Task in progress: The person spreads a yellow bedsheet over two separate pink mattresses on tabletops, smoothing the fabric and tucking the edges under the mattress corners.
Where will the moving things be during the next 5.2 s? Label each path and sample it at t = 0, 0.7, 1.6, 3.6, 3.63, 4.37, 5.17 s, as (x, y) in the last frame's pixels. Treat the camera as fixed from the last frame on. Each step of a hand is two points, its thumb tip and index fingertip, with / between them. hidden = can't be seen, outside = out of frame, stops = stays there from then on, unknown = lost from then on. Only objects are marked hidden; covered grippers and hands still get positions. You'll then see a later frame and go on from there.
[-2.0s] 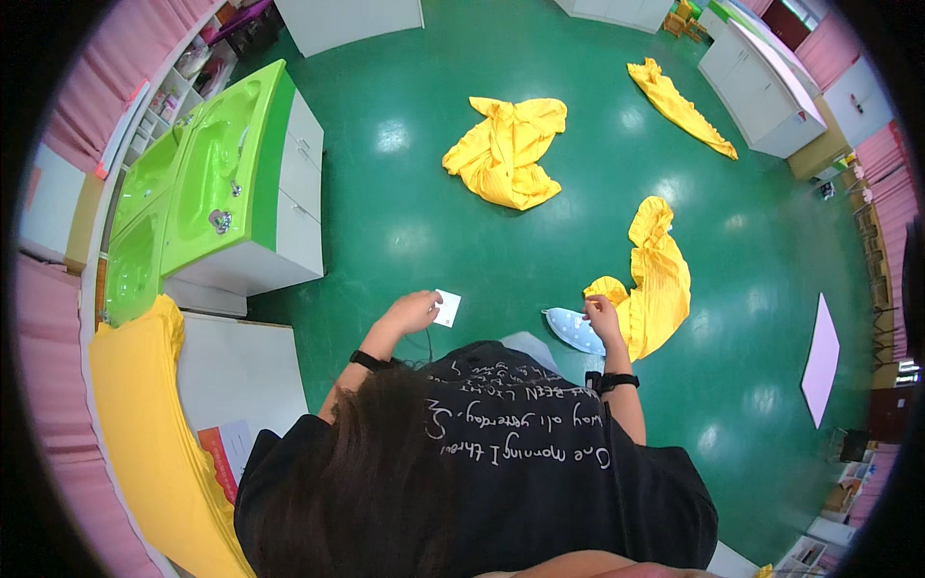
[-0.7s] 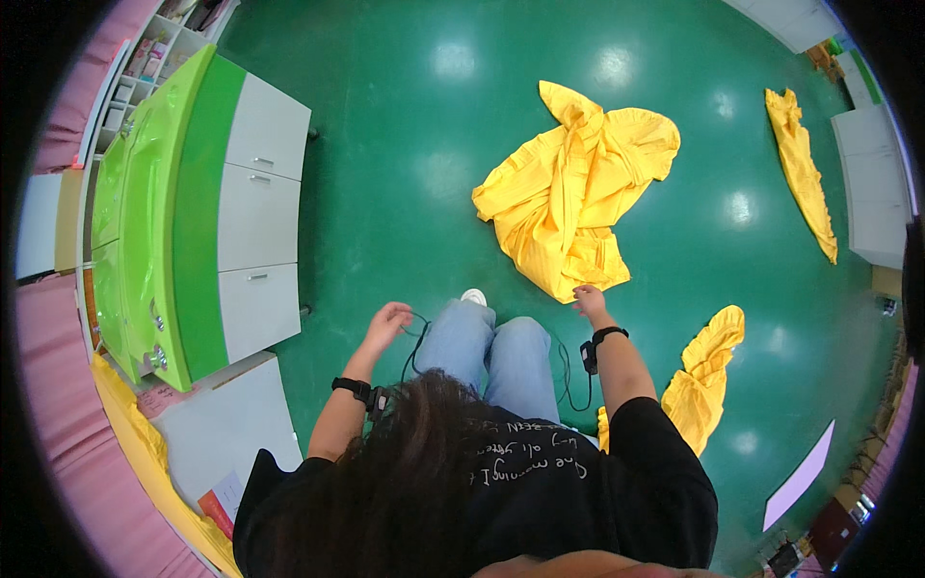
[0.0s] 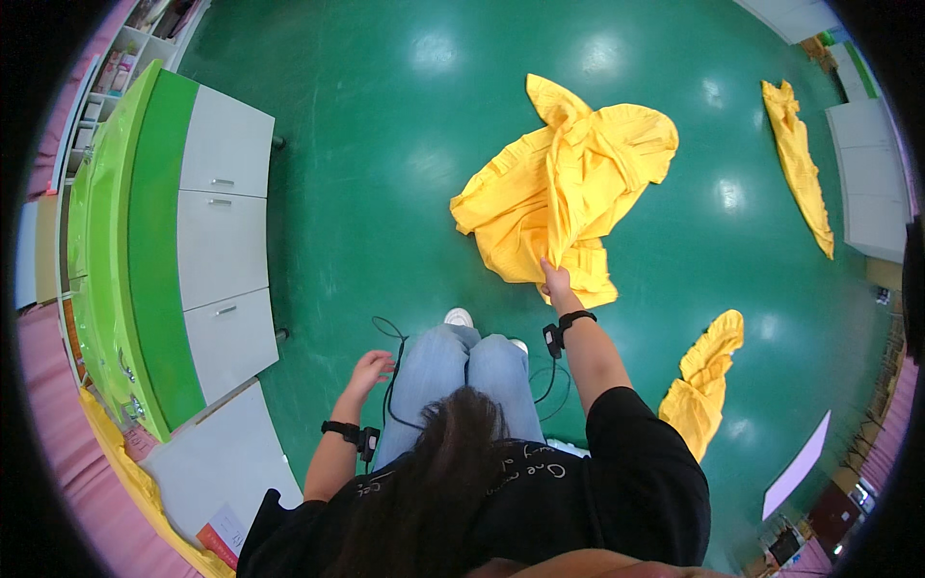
yellow bedsheet: (567, 188) (623, 261) (688, 106) hidden hidden hidden hidden
left hand: (386, 358)/(390, 354) (269, 336)/(280, 328) (260, 20)/(269, 19) unknown
right hand: (543, 260)/(547, 267) (801, 238)/(792, 233) (754, 76)/(752, 78) unknown

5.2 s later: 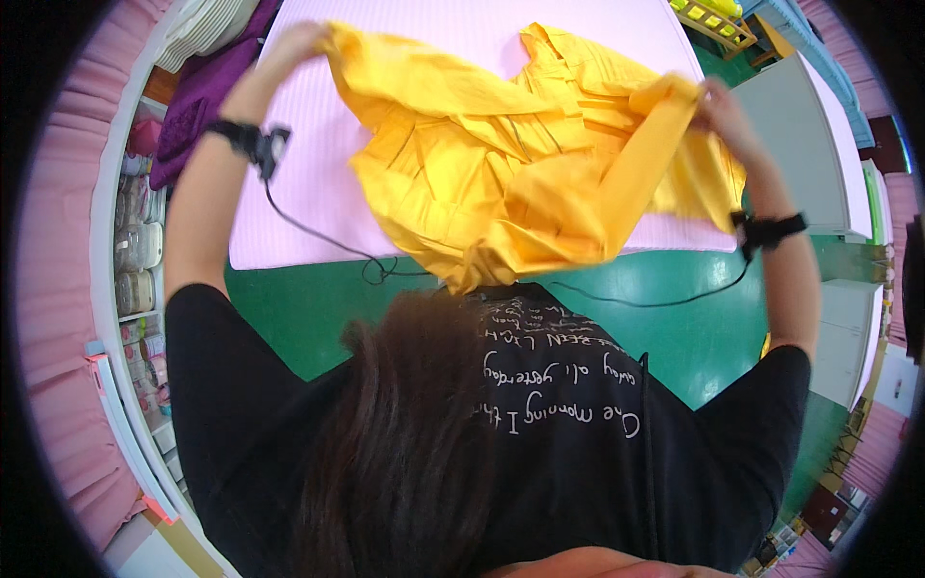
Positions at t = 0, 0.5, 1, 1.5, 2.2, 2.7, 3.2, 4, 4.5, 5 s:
yellow bedsheet: (520, 152) outside (478, 19) (457, 17) (416, 25) (447, 143) (472, 133) (426, 6) (406, 13) (425, 6)

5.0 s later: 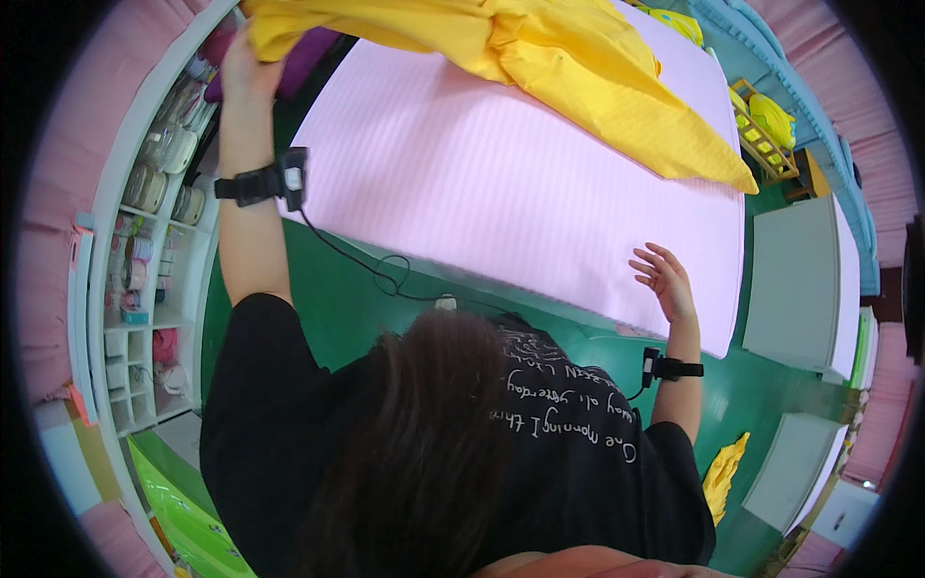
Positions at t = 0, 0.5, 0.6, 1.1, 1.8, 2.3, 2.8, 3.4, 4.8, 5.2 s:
yellow bedsheet: (542, 51) (517, 73) (531, 82) (684, 175) (634, 201) (492, 156) (477, 171) (495, 159) (496, 57) (524, 57)
left hand: (254, 20)/(271, 3) (270, 191)/(290, 185) (275, 195)/(303, 190) (450, 212)/(463, 211) (460, 217)/(487, 206) (343, 174)/(358, 169) (333, 175)/(340, 166) (369, 180)/(383, 177) (266, 136)/(271, 138) (268, 101)/(274, 102)
right hand: (659, 257)/(648, 245) (642, 251)/(629, 240) (631, 250)/(617, 241) (575, 245)/(549, 239) (693, 291)/(673, 274) (541, 243)/(524, 234) (496, 260)/(498, 250) (506, 272)/(510, 267) (364, 139)/(387, 124) (401, 105)/(430, 99)

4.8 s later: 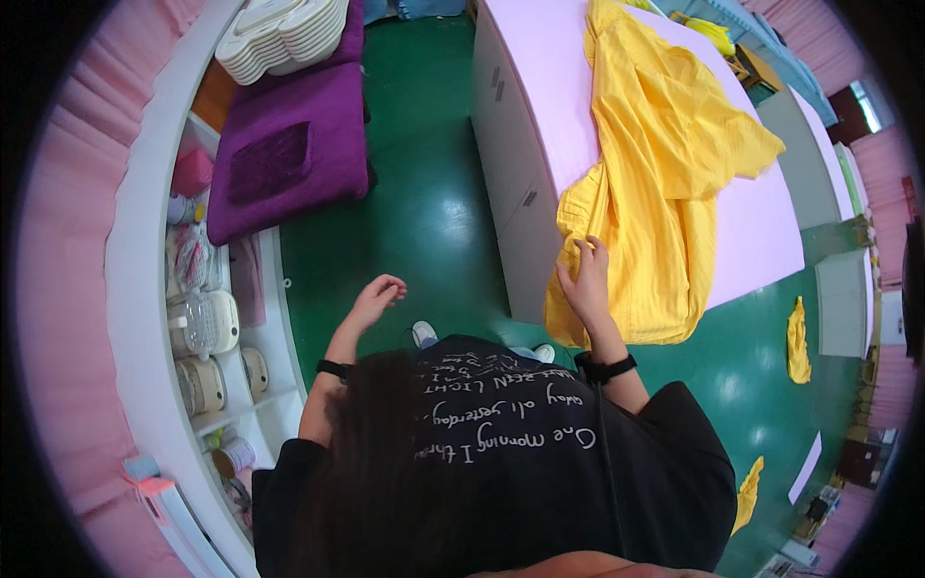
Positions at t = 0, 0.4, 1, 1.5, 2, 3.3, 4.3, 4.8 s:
yellow bedsheet: (658, 166) (649, 145) (657, 110) (639, 105) (644, 101) (590, 71) (582, 66) (579, 69)
left hand: (397, 287)/(403, 286) (364, 244)/(372, 243) (429, 124)/(435, 126) (534, 109)/(539, 121) (580, 116)/(587, 123) outside/(530, 5) outside/(535, 7) (560, 0)/(563, 16)
right hand: (562, 264)/(580, 244) (562, 215)/(587, 203) (604, 187)/(613, 172) (567, 168)/(569, 176) (556, 151)/(556, 151) (520, 178)/(516, 180) (487, 173)/(487, 178) (472, 109)/(473, 119)

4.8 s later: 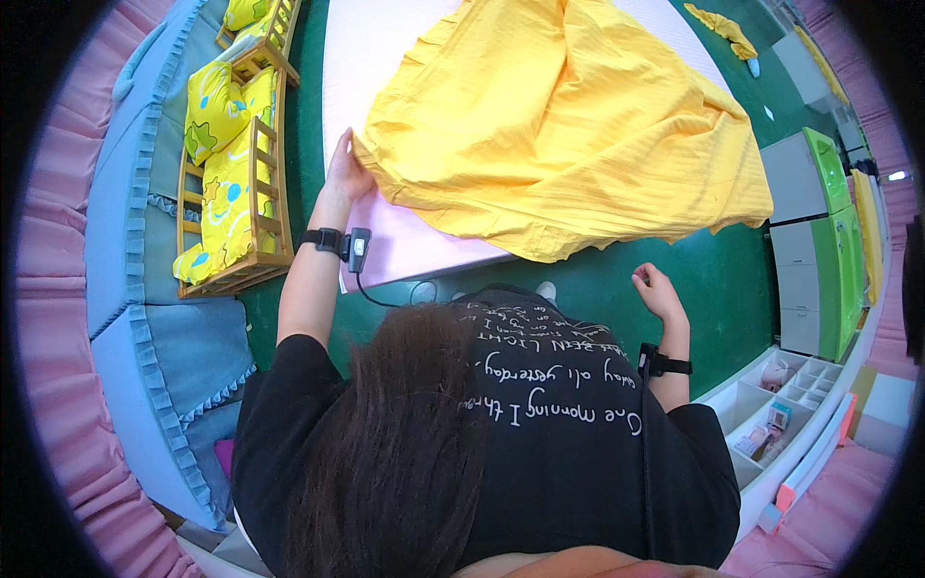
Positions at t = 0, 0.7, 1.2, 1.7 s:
yellow bedsheet: (556, 130) (533, 124) (537, 140) (535, 153)
left hand: (352, 131)/(384, 131) (312, 171)/(325, 158) (308, 225)/(326, 207) (289, 211)/(310, 195)
right hand: (633, 278)/(637, 276) (585, 225)/(591, 207) (566, 247)/(565, 223) (573, 256)/(573, 250)

